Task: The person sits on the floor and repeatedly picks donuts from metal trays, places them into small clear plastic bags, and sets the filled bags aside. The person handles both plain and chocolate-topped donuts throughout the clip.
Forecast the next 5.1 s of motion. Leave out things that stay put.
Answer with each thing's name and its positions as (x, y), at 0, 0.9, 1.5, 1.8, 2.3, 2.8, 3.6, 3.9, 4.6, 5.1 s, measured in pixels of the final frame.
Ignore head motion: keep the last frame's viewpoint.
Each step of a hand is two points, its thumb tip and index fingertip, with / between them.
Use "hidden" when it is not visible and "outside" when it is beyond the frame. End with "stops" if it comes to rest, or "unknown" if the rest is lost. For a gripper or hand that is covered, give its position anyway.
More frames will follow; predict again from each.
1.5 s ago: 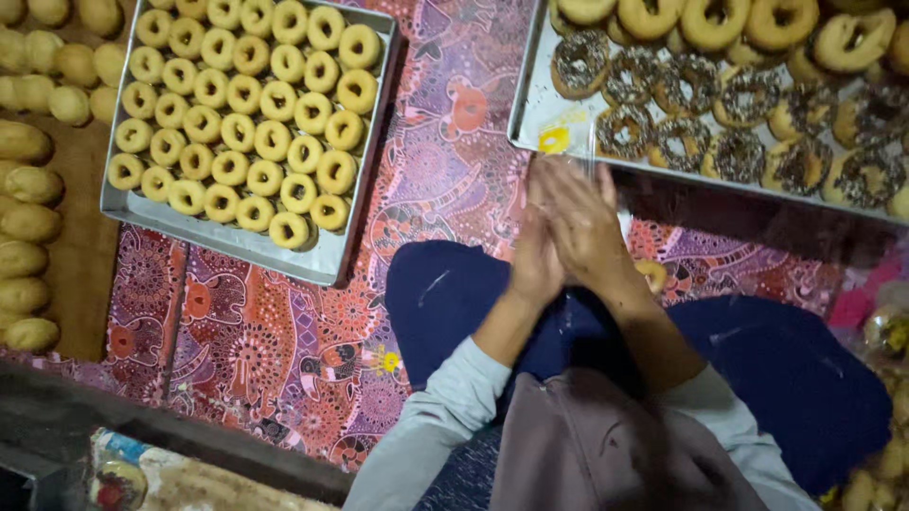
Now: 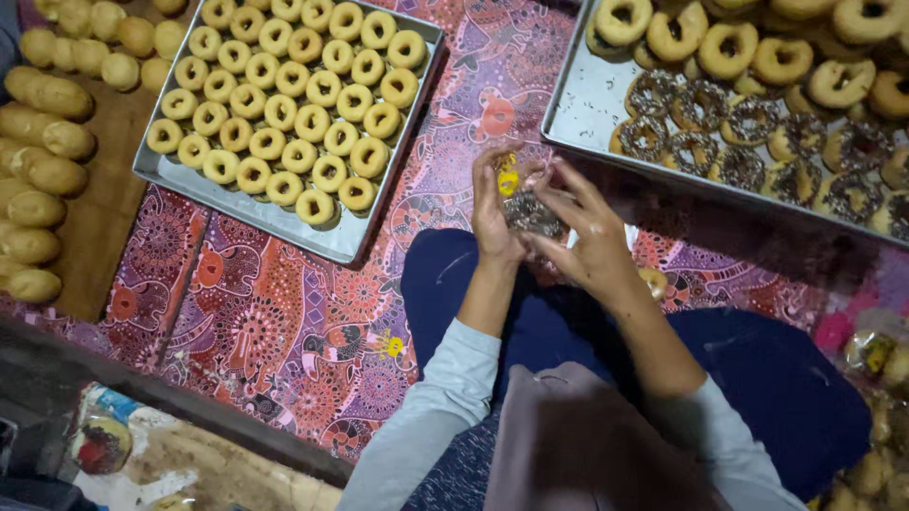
chocolate sprinkle donut: (531, 216) (549, 241) (511, 315) (473, 350) (497, 347) (500, 316) (493, 322) (487, 310) (585, 319) (856, 464)
clear plastic bag with yellow logo: (521, 192) (542, 231) (513, 309) (475, 336) (495, 343) (496, 303) (491, 315) (484, 309) (578, 316) (837, 456)
plain donut in clear wrapper: (652, 282) (652, 282) (652, 282) (652, 282) (652, 282) (652, 282) (652, 282) (652, 282) (652, 282) (665, 270)
left hand: (477, 168)/(498, 146) (542, 265)/(540, 245) (494, 308)/(497, 302) (452, 307)/(460, 307) (475, 321)/(475, 310) (467, 320)/(448, 298) (462, 304)/(471, 307) (447, 326)/(452, 330) (554, 330)/(546, 336) (673, 280)/(661, 250)
right hand: (530, 238)/(542, 189) (569, 265)/(565, 218) (523, 311)/(526, 296) (479, 339)/(486, 336) (486, 302)/(474, 279) (492, 335)/(483, 312) (513, 298)/(504, 297) (514, 307)/(517, 305) (576, 323)/(588, 291) (849, 449)/(837, 449)

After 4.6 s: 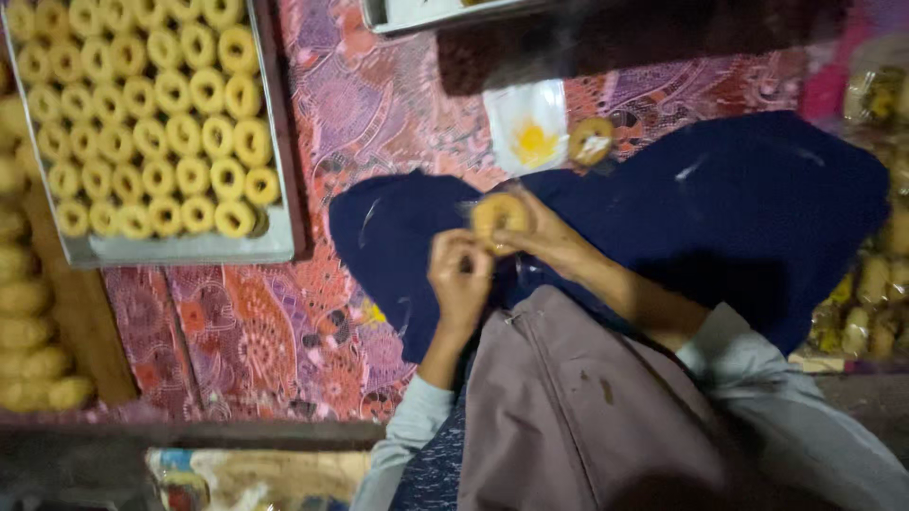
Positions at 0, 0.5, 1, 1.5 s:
chocolate sprinkle donut: (501, 221) (833, 230) hidden hidden
clear plastic bag with yellow logo: (501, 220) (831, 227) hidden hidden
plain donut in clear wrapper: (591, 139) (597, 120) (677, 120) (758, 68)
left hand: (480, 245)/(476, 255) (605, 128)/(581, 103) (644, 100)/(655, 96) (770, 112)/(781, 16)
right hand: (503, 227)/(507, 188) (839, 216)/(831, 220) (753, 120)/(779, 85) (868, 131)/(905, 78)

